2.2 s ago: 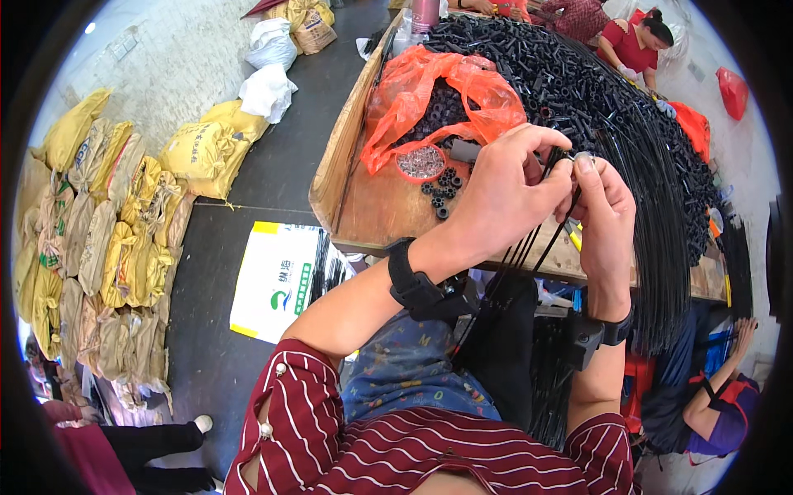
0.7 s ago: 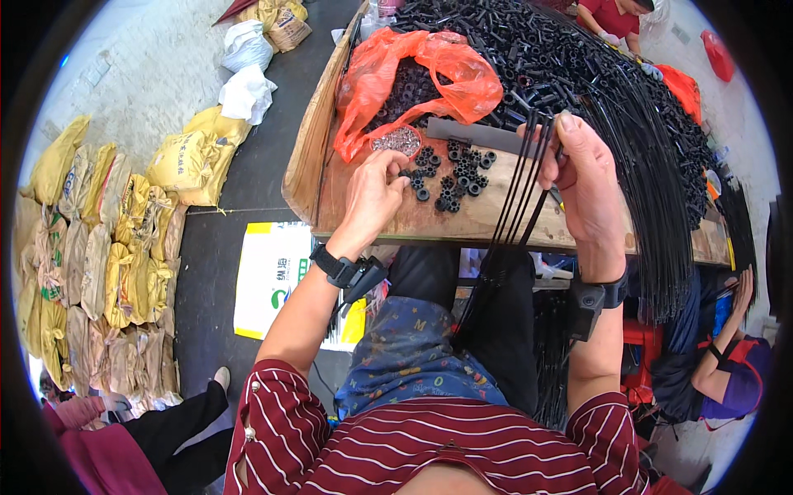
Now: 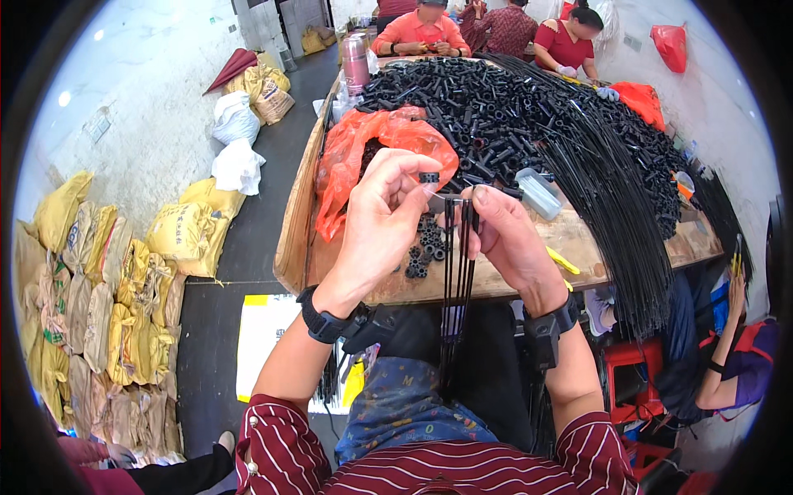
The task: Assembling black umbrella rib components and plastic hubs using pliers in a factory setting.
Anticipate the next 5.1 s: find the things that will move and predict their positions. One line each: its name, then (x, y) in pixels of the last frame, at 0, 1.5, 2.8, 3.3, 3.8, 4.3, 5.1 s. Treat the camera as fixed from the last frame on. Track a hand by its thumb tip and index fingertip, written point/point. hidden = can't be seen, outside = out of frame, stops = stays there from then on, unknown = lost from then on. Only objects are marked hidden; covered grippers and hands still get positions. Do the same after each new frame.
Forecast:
black plastic hub: (429, 177) (444, 191) (432, 190) (425, 190) (430, 189) (432, 187) (430, 181)
right hand: (479, 187)/(459, 206) (444, 228)/(438, 217) (426, 223)/(431, 219) (425, 223)/(425, 221) (423, 222)/(423, 223) (442, 225)/(433, 228) (430, 219)/(430, 226)

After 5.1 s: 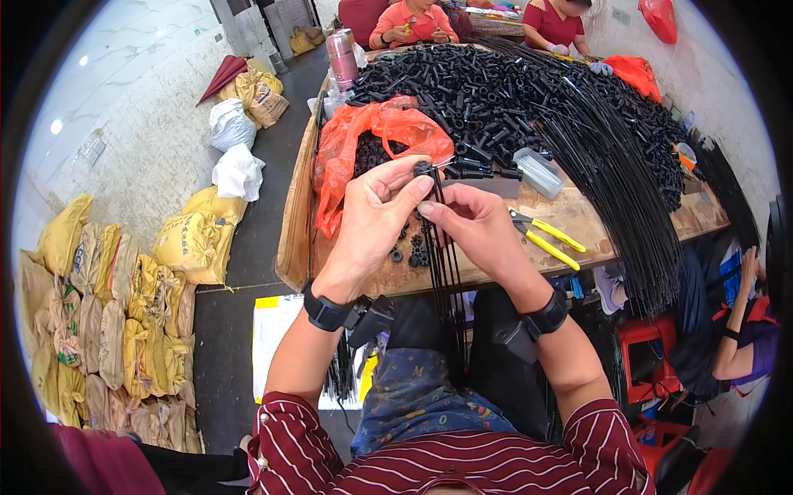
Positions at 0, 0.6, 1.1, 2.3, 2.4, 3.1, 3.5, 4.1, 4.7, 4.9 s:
left hand: (430, 183)/(429, 159) (432, 180)/(431, 159) (430, 171)/(433, 148) (433, 174)/(441, 152) (435, 175)/(441, 153) (439, 179)/(446, 154) (439, 183)/(441, 164) stops
right hand: (426, 207)/(427, 214) (429, 204)/(439, 211) (437, 206)/(450, 206) (439, 206)/(438, 207) (438, 206)/(436, 209) (447, 209)/(436, 217) (444, 209)/(430, 220) (446, 213)/(445, 212) (442, 218)/(446, 214) (445, 211)/(447, 211)

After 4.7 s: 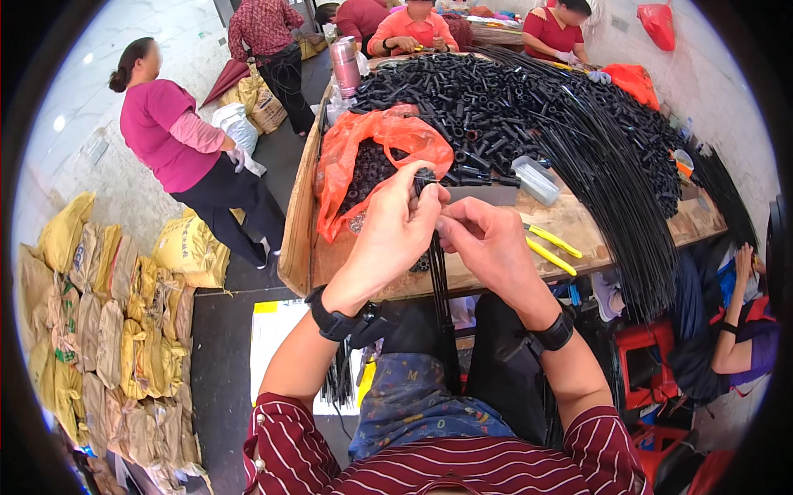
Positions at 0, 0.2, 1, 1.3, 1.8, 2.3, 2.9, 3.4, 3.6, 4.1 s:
bundle of black umbrella ribs: (439, 277) (440, 276) (448, 275) (447, 279) (441, 273) (458, 286) (460, 276) (458, 274) (454, 273) (464, 287)
black plastic hub: (424, 178) (425, 176) (438, 175) (436, 177) (435, 174) (454, 186) (458, 177) (456, 175) (453, 174) (468, 188)
left hand: (434, 193)/(437, 171) (437, 186)/(438, 169) (447, 187)/(441, 168) (452, 188)/(447, 169) (453, 185)/(448, 170) (470, 201)/(463, 184) (474, 193)/(464, 173) (469, 192)/(458, 169) (469, 189)/(458, 173) (478, 203)/(474, 184)
right hand: (440, 223)/(444, 220) (443, 216)/(445, 217) (467, 174)/(461, 188) (470, 179)/(460, 195) (476, 180)/(473, 161) (497, 198)/(494, 189) (493, 189)/(493, 182) (488, 188)/(485, 186) (479, 187)/(474, 182) (504, 202)/(498, 182)

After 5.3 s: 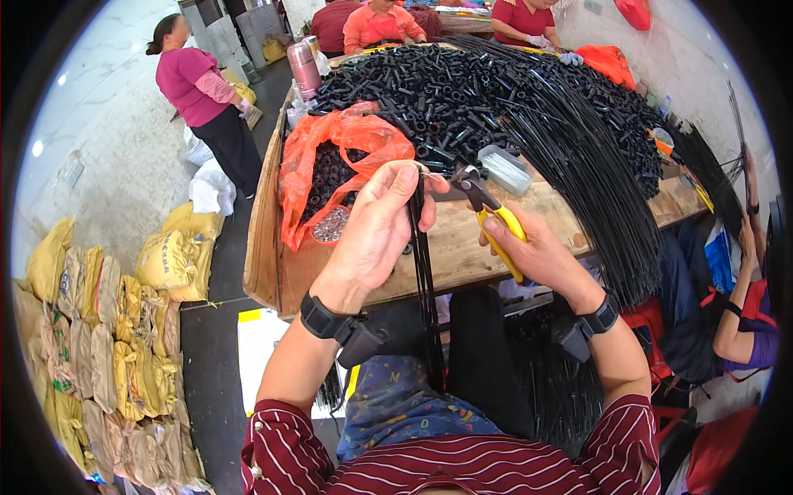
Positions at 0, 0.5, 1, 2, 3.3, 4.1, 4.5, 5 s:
bundle of black umbrella ribs: (424, 275) (426, 278) (424, 278) (407, 286) (414, 281) (421, 288) (418, 288) (412, 289)
yellow-handled pliers: (493, 219) (486, 200) (486, 197) (464, 236) (473, 204) (478, 232) (473, 234) (464, 233)
left hand: (409, 163)/(426, 173) (421, 167)/(431, 171) (424, 167)/(428, 173) (405, 174)/(421, 181) (402, 166)/(429, 176) (423, 176)/(451, 190) (416, 175)/(448, 188) (401, 178)/(439, 189)
right hand: (485, 228)/(478, 211) (491, 209)/(479, 165) (501, 197)/(474, 164) (479, 279)/(465, 236) (511, 227)/(509, 181) (502, 229)/(482, 236) (489, 238)/(475, 244) (481, 235)/(461, 247)

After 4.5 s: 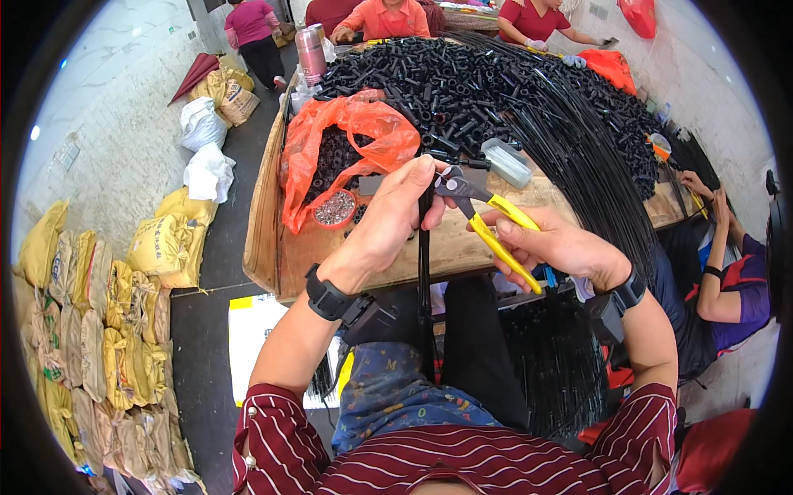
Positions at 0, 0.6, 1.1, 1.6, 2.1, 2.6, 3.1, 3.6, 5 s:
bundle of black umbrella ribs: (425, 270) (419, 270) (345, 295) (317, 289) (327, 285) (341, 280) (352, 277) (367, 276) (387, 274)
yellow-handled pliers: (486, 215) (480, 213) (380, 186) (326, 199) (344, 173) (353, 161) (374, 157) (375, 176) (410, 150)
left hand: (428, 158)/(457, 173) (413, 159)/(449, 173) (269, 203)/(301, 202) (262, 218)/(284, 220) (276, 209)/(298, 211) (297, 197)/(318, 201) (311, 190)/(334, 190) (324, 178)/(351, 180) (354, 173)/(389, 167)
right hand: (497, 222)/(481, 229) (489, 220)/(466, 232) (390, 218)/(396, 202) (343, 213)/(342, 197) (346, 202)/(349, 188) (342, 198)/(338, 183) (357, 193)/(360, 174) (373, 188)/(379, 165) (383, 177)/(379, 163)

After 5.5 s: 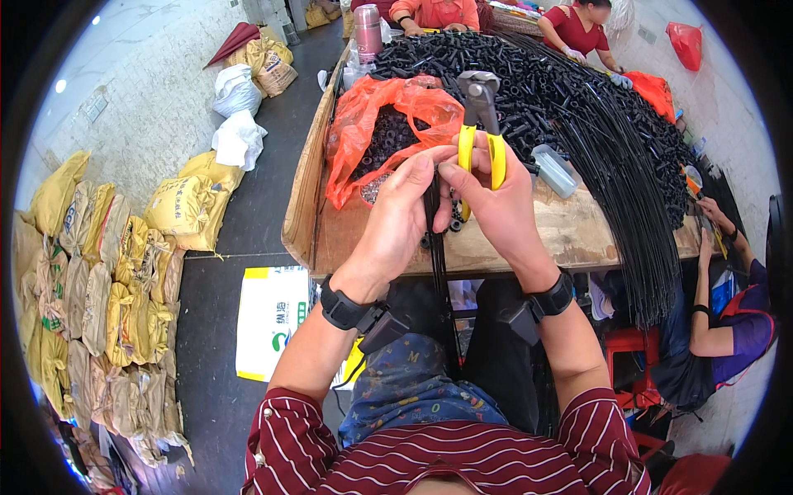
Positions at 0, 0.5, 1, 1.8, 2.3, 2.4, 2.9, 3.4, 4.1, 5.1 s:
bundle of black umbrella ribs: (439, 265) (430, 261) (435, 261) (415, 274) (390, 275) (384, 275) (375, 272) (390, 265) (425, 262) (455, 265)
yellow-handled pliers: (481, 139) (477, 162) (503, 171) (512, 177) (422, 166) (401, 172) (376, 187) (416, 157) (425, 163) (499, 155)
left hand: (422, 154)/(453, 151) (403, 151)/(449, 159) (416, 153)/(451, 169) (364, 160)/(403, 168) (330, 172)/(364, 182) (326, 177)/(360, 183) (321, 183)/(353, 189) (348, 172)/(383, 170) (387, 164)/(413, 165) (441, 149)/(473, 154)
right hand: (447, 169)/(452, 151) (471, 172)/(464, 179) (500, 169)/(497, 193) (499, 202)/(502, 200) (425, 187)/(431, 170) (408, 188)/(409, 172) (386, 194)/(389, 182) (395, 172)/(389, 170) (429, 172)/(436, 154) (468, 164)/(467, 154)

